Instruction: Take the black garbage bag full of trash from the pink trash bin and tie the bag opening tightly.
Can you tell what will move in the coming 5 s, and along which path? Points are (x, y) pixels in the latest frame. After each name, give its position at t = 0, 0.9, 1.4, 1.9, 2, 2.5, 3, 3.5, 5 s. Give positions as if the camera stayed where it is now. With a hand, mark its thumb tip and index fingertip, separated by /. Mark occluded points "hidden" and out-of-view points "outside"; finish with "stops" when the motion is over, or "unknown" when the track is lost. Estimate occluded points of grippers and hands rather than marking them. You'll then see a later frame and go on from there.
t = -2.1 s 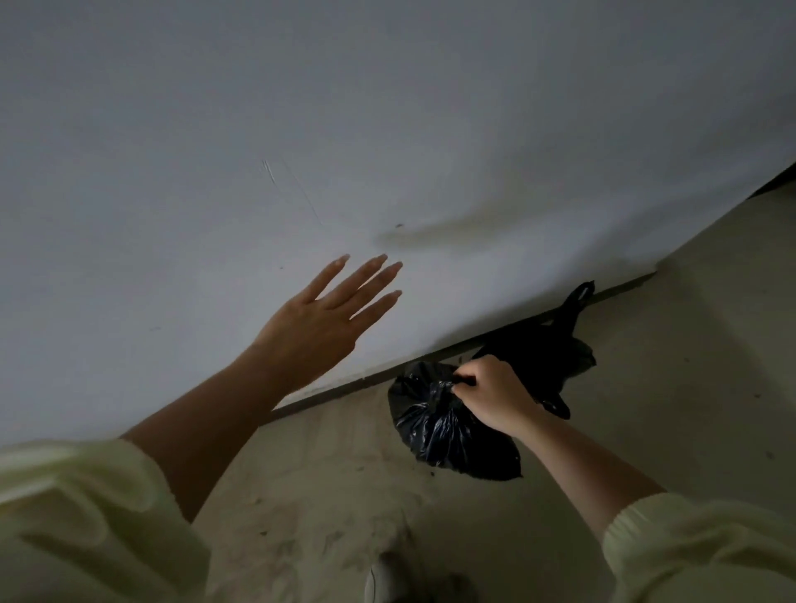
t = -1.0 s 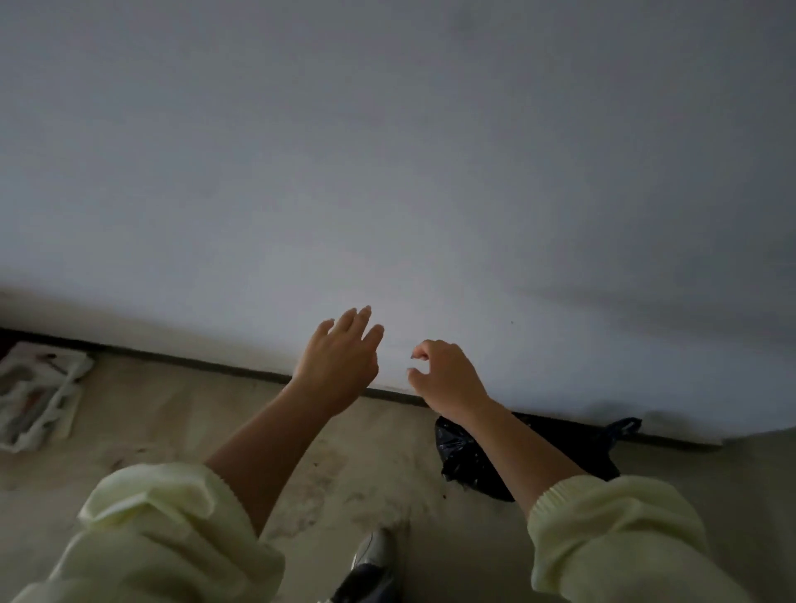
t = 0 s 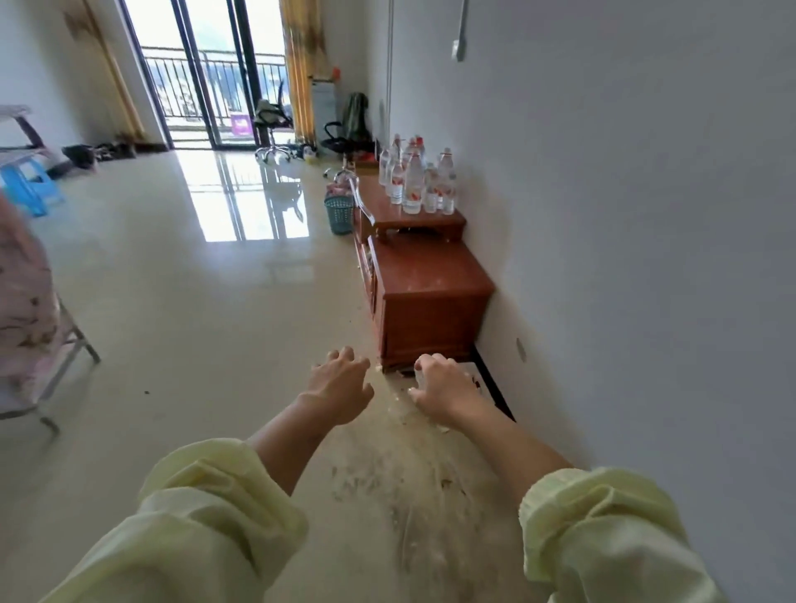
left hand: (374, 380)/(368, 361) (253, 210)/(249, 207) (208, 167)/(205, 165) (189, 144)/(188, 143) (186, 138)/(184, 137) (158, 119)/(156, 118) (136, 107)/(133, 106) (118, 95)/(114, 95) (72, 84)/(69, 85)
right hand: (410, 384)/(417, 365) (279, 211)/(282, 206) (231, 169)/(234, 166) (208, 144)/(210, 143) (204, 138)/(206, 137) (173, 121)/(175, 119) (150, 107)/(152, 105) (132, 97)/(133, 96) (82, 86)/(83, 86)

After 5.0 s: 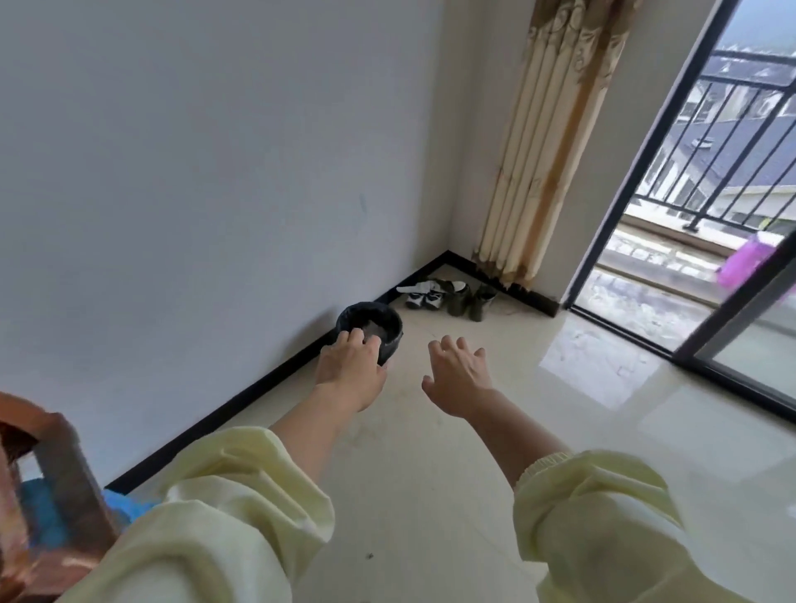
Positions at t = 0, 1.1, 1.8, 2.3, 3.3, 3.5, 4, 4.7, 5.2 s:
left hand: (379, 358)/(373, 340) (366, 253)/(357, 252) (343, 324)/(330, 327) (338, 328)/(329, 331) (340, 327)/(331, 328) (340, 327)/(332, 326) (341, 326)/(330, 323) (342, 332)/(339, 331) (357, 321)/(348, 315)
right hand: (426, 373)/(434, 354) (396, 241)/(392, 238) (365, 299)/(364, 297) (361, 303)/(365, 305) (364, 313)/(370, 312) (356, 308)/(359, 303) (352, 312)/(351, 316) (376, 305)/(375, 296) (398, 308)/(401, 309)

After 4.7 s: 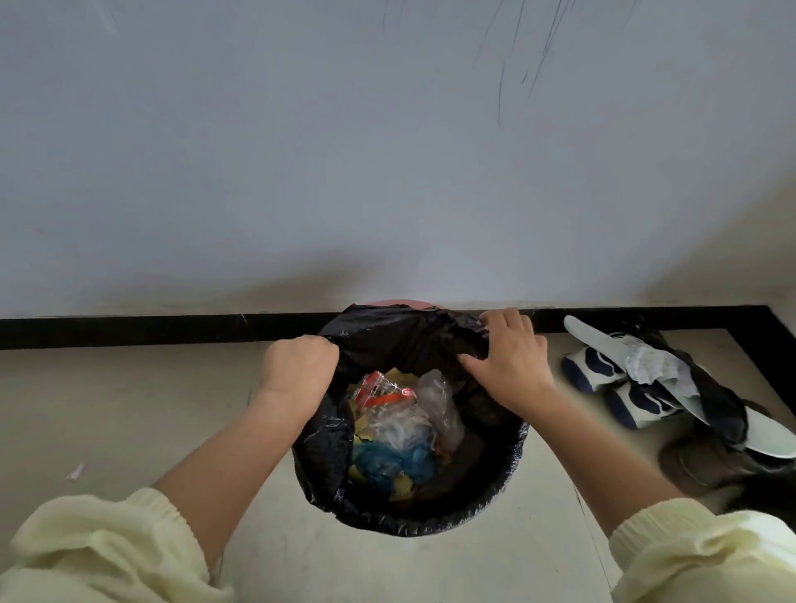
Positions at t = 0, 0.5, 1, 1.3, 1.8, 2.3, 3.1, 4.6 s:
black garbage bag with trash: (408, 420) (417, 444) (412, 467) (408, 451) (409, 478) (414, 481) outside outside
left hand: (295, 362)/(302, 351) (366, 361)/(361, 324) (423, 460)/(411, 435) (429, 542)/(427, 501) (400, 432)/(368, 463) (348, 413)/(288, 385) (359, 361)/(327, 370) outside
right hand: (459, 350)/(482, 318) (522, 412)/(526, 430) (480, 404)/(527, 425) (514, 438)/(528, 452) (472, 404)/(475, 436) (460, 372)/(511, 339) (467, 345)/(488, 365) (140, 391)/(157, 414)

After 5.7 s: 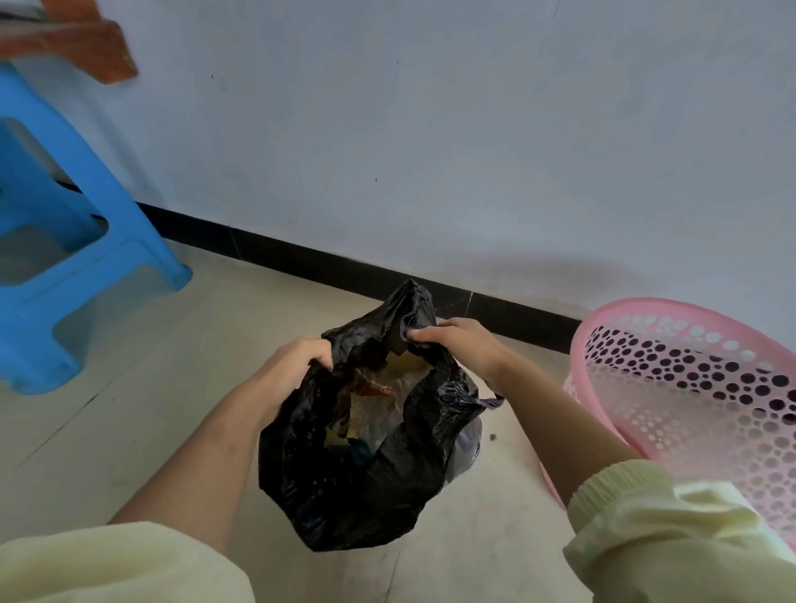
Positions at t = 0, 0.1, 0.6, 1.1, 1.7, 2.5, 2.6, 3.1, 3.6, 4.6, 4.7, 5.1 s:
black garbage bag with trash: (369, 429) (363, 431) (384, 391) (383, 384) (386, 389) (393, 373) (388, 377) (398, 377) (400, 379) (419, 410) (417, 411) (408, 397)
left hand: (341, 374)/(336, 358) (336, 363)/(333, 356) (271, 305)/(285, 289) (313, 315)/(266, 293) (332, 418)/(328, 416) (288, 288)/(303, 291) (307, 304)/(313, 286) (324, 179)/(316, 220) (399, 215)/(407, 165) (451, 245)/(432, 289) (449, 249)/(424, 289) (411, 242)/(435, 259)
right hand: (410, 330)/(426, 337) (401, 341)/(421, 354) (509, 278)/(476, 268) (453, 288)/(491, 249) (394, 381)/(451, 361) (527, 237)/(543, 221) (514, 225)/(555, 231) (526, 179)/(509, 217) (519, 186)/(504, 215) (450, 218)/(474, 269) (447, 242)/(467, 272) (489, 235)/(473, 253)

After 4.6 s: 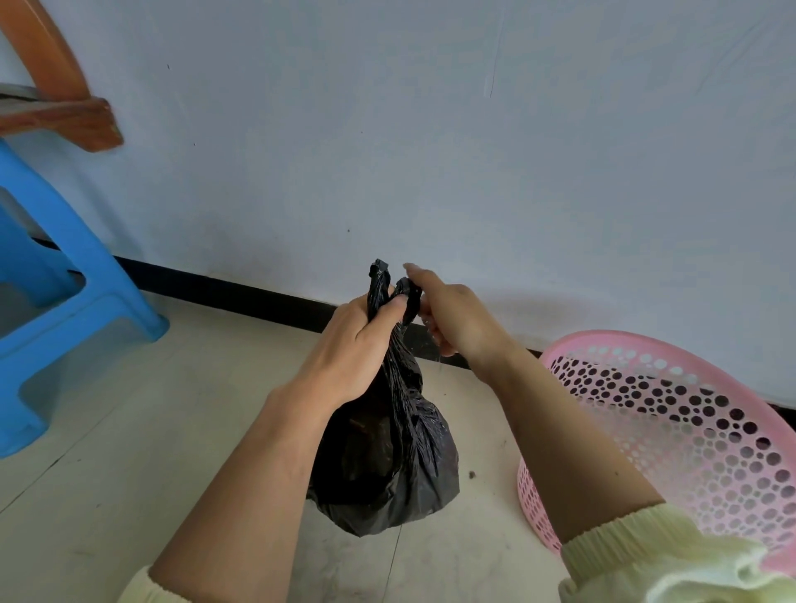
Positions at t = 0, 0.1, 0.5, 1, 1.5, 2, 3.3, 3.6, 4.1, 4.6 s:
black garbage bag with trash: (386, 448) (384, 449) (377, 436) (365, 442) (362, 444) (367, 446) (372, 436) (369, 445) (374, 446) (374, 432)
left hand: (407, 292)/(393, 333) (406, 296)/(386, 333) (374, 291)/(397, 304) (380, 340)/(384, 325) (352, 357)/(364, 336) (357, 339)/(360, 327) (298, 346)/(295, 359) (262, 349)/(277, 369) (330, 348)/(342, 350) (298, 363)/(322, 365)
right hand: (407, 268)/(430, 313) (407, 289)/(425, 315) (444, 281)/(432, 297) (417, 357)/(428, 364) (379, 368)/(391, 361) (382, 365)/(388, 373) (443, 343)/(439, 348) (452, 345)/(438, 352) (393, 349)/(390, 357) (428, 357)/(417, 364)

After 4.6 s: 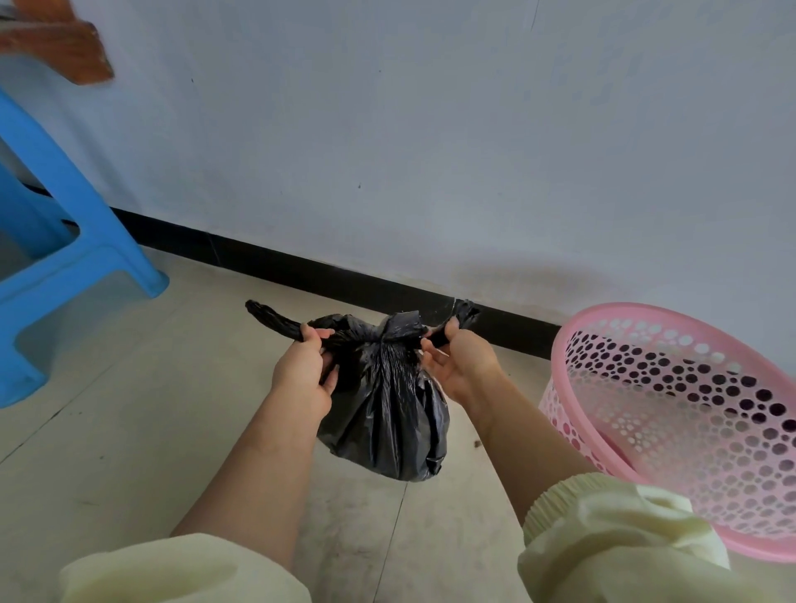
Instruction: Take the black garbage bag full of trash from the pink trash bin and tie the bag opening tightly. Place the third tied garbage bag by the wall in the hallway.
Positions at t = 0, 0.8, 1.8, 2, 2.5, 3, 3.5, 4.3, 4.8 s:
black garbage bag with trash: (384, 398) (378, 405) (382, 411) (397, 402) outside hidden hidden hidden hidden
left hand: (306, 324)/(332, 327) (334, 289)/(352, 313) (402, 365)/(395, 381) (400, 354)/(388, 377) (27, 165)/(68, 120) unknown
right hand: (444, 323)/(431, 330) (457, 300)/(442, 317) (413, 269)/(416, 286) (399, 251)/(404, 274) outside unknown

